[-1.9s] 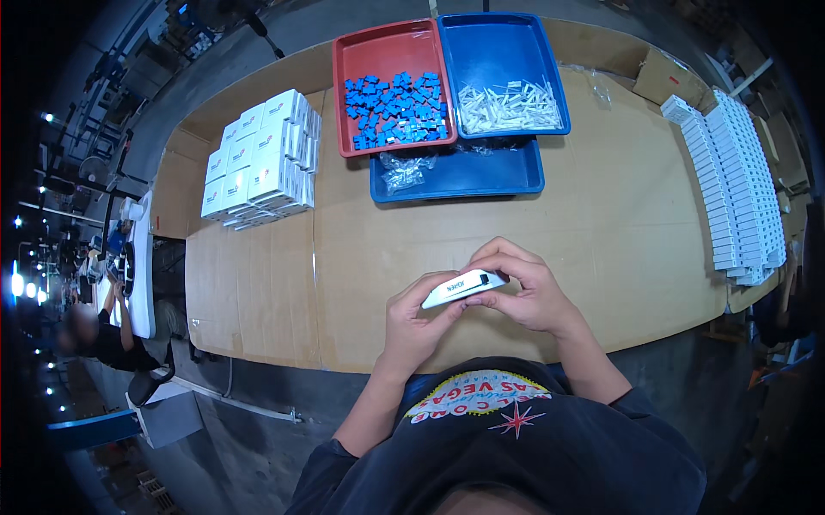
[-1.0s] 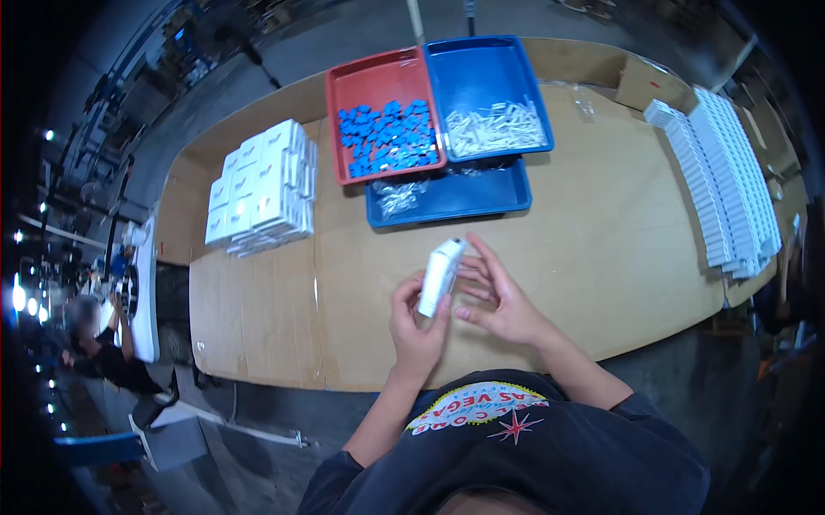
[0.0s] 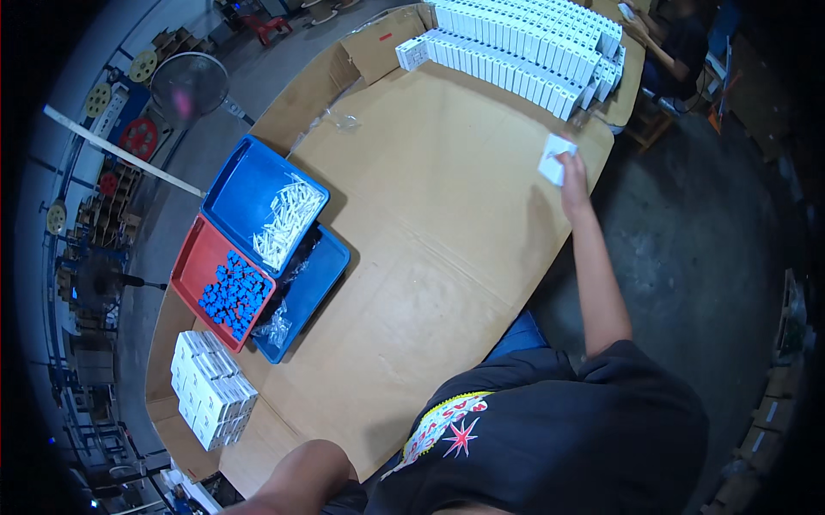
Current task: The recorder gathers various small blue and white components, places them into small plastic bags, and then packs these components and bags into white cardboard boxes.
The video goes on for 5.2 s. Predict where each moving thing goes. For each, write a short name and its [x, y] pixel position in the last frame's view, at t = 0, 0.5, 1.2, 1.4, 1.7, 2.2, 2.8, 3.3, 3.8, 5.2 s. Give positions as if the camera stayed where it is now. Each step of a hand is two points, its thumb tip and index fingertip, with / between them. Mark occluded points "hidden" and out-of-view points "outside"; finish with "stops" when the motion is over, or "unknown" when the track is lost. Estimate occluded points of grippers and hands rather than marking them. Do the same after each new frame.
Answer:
small white cardboard box: [556, 158] [627, 106] [603, 53] [604, 53] [608, 50] hidden hidden hidden hidden hidden
small white cardboard box: [184, 346] [184, 346] [184, 346] [184, 346] [184, 346] [184, 346] [184, 346] [184, 346] [184, 346] [164, 393]
right hand: [560, 152]/[559, 135] [634, 101]/[629, 103] [594, 54]/[605, 56] [594, 50]/[595, 53] [597, 51]/[597, 50] [614, 87]/[614, 79] [474, 283]/[459, 275] [365, 293]/[355, 284] [188, 350]/[187, 342] [171, 394]/[159, 386]

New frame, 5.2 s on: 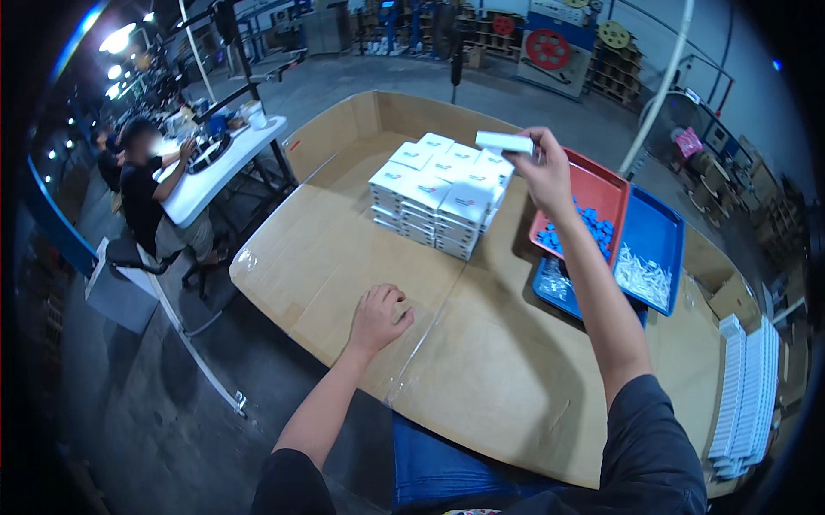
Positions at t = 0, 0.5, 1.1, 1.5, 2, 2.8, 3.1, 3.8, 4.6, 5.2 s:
small white cardboard box: [504, 144] [596, 353] [574, 430] [575, 434] [573, 432] [571, 430] [568, 430] [560, 423] [563, 425] [567, 428]
left hand: [410, 311]/[401, 300] [370, 287]/[367, 281] [562, 416]/[569, 424] [566, 424]/[566, 428] [565, 420]/[568, 427] [562, 419]/[565, 425] [558, 418]/[563, 425] [565, 421]/[556, 388] [564, 427]/[562, 398] [572, 448]/[557, 390]
right hand: [508, 155]/[517, 140] [599, 352]/[616, 323] [577, 424]/[584, 401] [560, 454]/[584, 412] [563, 452]/[580, 414] [564, 450]/[577, 415] [564, 450]/[576, 415] [552, 440]/[563, 413] [552, 443]/[567, 419] [577, 429]/[563, 411]

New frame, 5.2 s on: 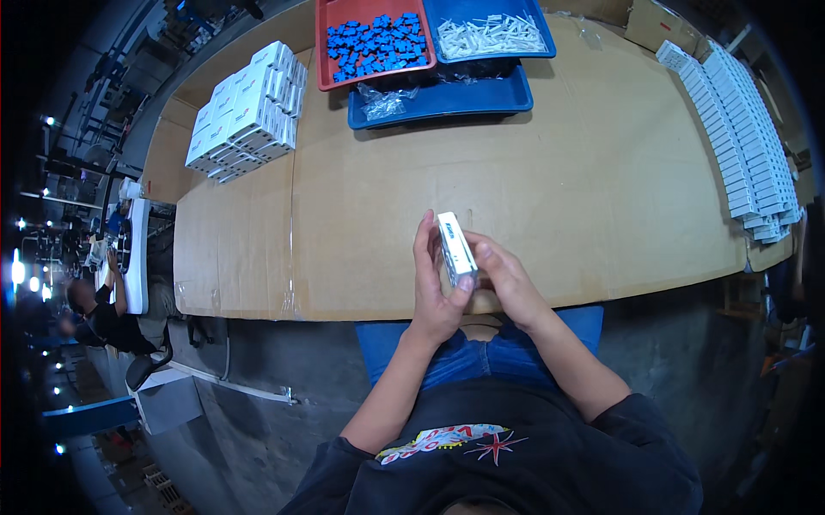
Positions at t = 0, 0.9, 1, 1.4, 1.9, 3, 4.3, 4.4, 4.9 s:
small white cardboard box: [456, 250] [439, 281] [439, 283] [438, 283] [444, 259] [479, 251] [439, 262] stops
left hand: [472, 274]/[424, 211] [432, 308]/[428, 241] [431, 312]/[427, 243] [428, 320]/[425, 244] [412, 255]/[432, 218] [455, 255]/[488, 247] [426, 254]/[454, 257] stops
right hand: [479, 244]/[464, 229] [447, 289]/[442, 252] [448, 291]/[441, 254] [451, 290]/[442, 255] [452, 309]/[454, 236] [499, 293]/[477, 223] [462, 281]/[456, 252] stops

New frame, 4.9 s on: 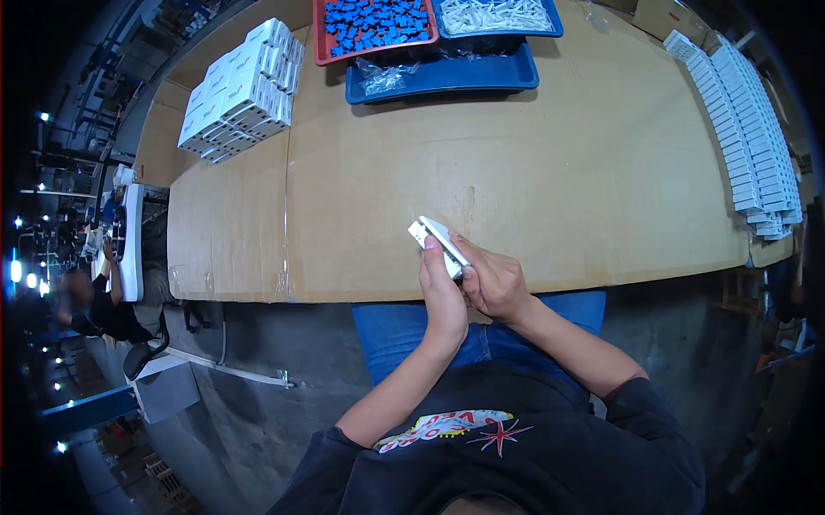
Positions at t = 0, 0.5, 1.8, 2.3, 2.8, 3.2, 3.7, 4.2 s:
small white cardboard box: [440, 246] [461, 238] [431, 245] [457, 254] [457, 245] [448, 257] [447, 266] [433, 237]
left hand: [423, 239]/[450, 238] [486, 273]/[419, 192] [420, 259]/[411, 196] [438, 291]/[452, 203] [464, 274]/[437, 198] [461, 282]/[436, 214] [438, 283]/[436, 225] [429, 275]/[404, 203]
right hand: [461, 267]/[458, 237] [477, 233]/[457, 220] [456, 267]/[446, 227] [486, 234]/[451, 238] [475, 240]/[461, 226] [450, 263]/[450, 228] [456, 270]/[446, 235] [456, 278]/[446, 230]

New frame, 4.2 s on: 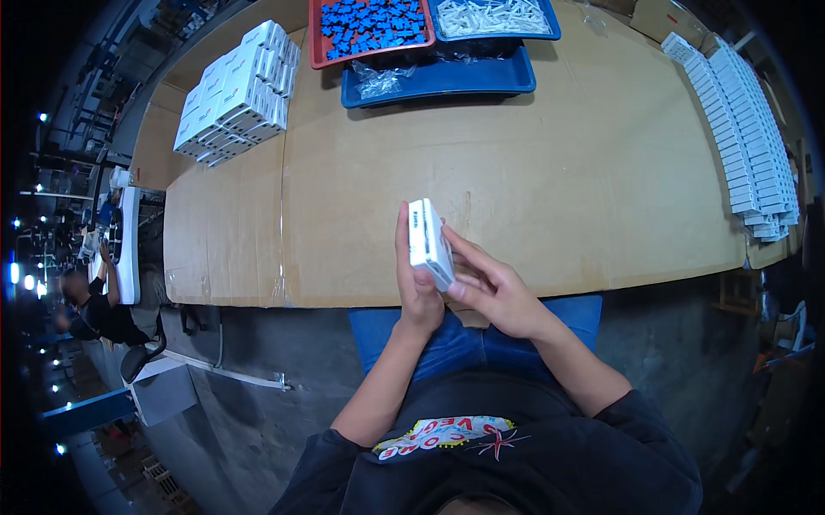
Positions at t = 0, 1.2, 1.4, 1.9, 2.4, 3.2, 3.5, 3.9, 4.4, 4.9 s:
small white cardboard box: [429, 242] [466, 248] [430, 245] [428, 247] [425, 248] [428, 250] [432, 252] [431, 254] [438, 244] [433, 241]
left hand: [425, 282]/[401, 208] [471, 267]/[453, 220] [409, 241]/[421, 216] [423, 242]/[426, 228] [418, 241]/[423, 227] [420, 243]/[446, 253] [424, 246]/[450, 255] [420, 249]/[446, 256] [457, 275]/[407, 205] [430, 237]/[414, 202]
right hand: [452, 284]/[443, 235] [513, 269]/[465, 206] [462, 276]/[452, 224] [451, 275]/[446, 238] [451, 276]/[444, 238] [454, 274]/[446, 240] [456, 277]/[452, 244] [455, 280]/[451, 245] [476, 244]/[455, 229] [442, 273]/[444, 230]

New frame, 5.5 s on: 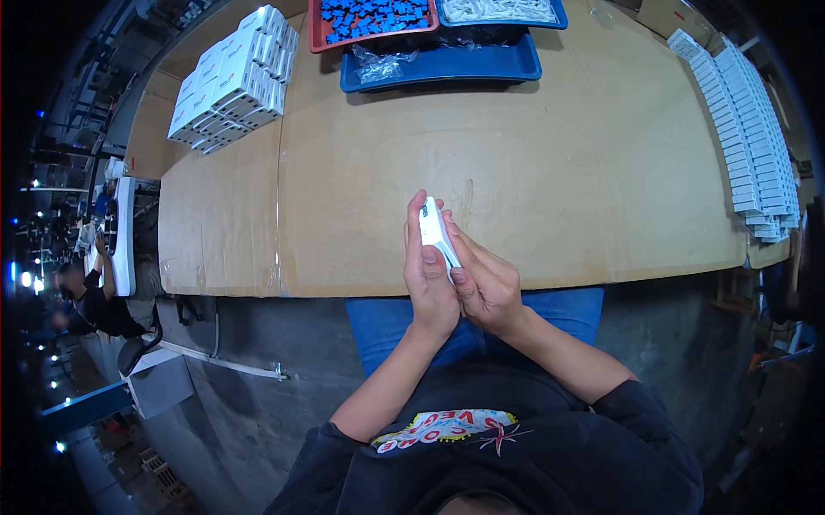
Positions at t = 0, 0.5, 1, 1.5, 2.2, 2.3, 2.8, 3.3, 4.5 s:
small white cardboard box: [437, 236] [434, 245] [454, 255] [449, 250] [441, 264] [442, 266] [426, 235] [472, 250] [451, 220]
left hand: [422, 252]/[422, 198] [415, 254]/[418, 200] [443, 293]/[434, 201] [470, 273]/[435, 204] [443, 285]/[433, 225] [438, 285]/[432, 225] [405, 248]/[406, 194] [440, 226]/[481, 221] [452, 223]/[445, 197]
right hand: [447, 266]/[451, 227] [446, 271]/[449, 228] [478, 224]/[440, 233] [458, 243]/[448, 218] [455, 262]/[437, 237] [457, 261]/[437, 237] [454, 273]/[456, 213] [459, 289]/[459, 219] [475, 249]/[465, 211]

